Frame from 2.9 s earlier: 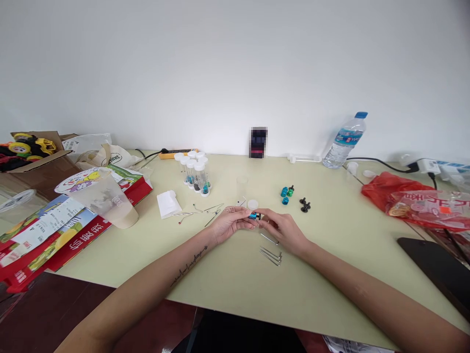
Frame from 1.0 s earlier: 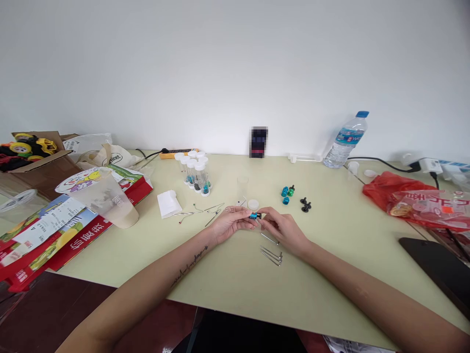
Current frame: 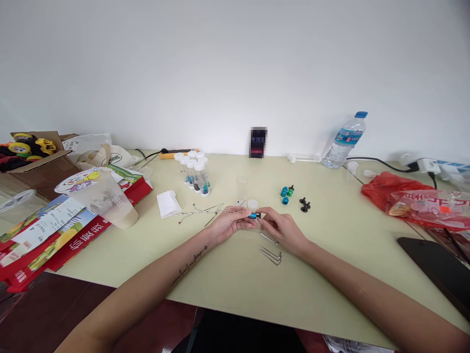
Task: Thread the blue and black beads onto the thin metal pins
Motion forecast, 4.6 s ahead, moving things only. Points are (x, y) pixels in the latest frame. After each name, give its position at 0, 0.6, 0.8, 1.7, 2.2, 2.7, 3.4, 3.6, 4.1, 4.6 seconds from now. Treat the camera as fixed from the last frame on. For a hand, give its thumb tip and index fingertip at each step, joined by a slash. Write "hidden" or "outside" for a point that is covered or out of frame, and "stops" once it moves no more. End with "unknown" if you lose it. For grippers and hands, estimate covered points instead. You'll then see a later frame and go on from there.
right hand: (261, 220)/(256, 214) (261, 220)/(255, 215) (261, 220)/(255, 214) (262, 220)/(254, 213) (261, 221)/(254, 213) (260, 220)/(254, 212) (267, 210)/(260, 204) (267, 212)/(261, 206) (260, 218)/(257, 211) (262, 222)/(256, 216)

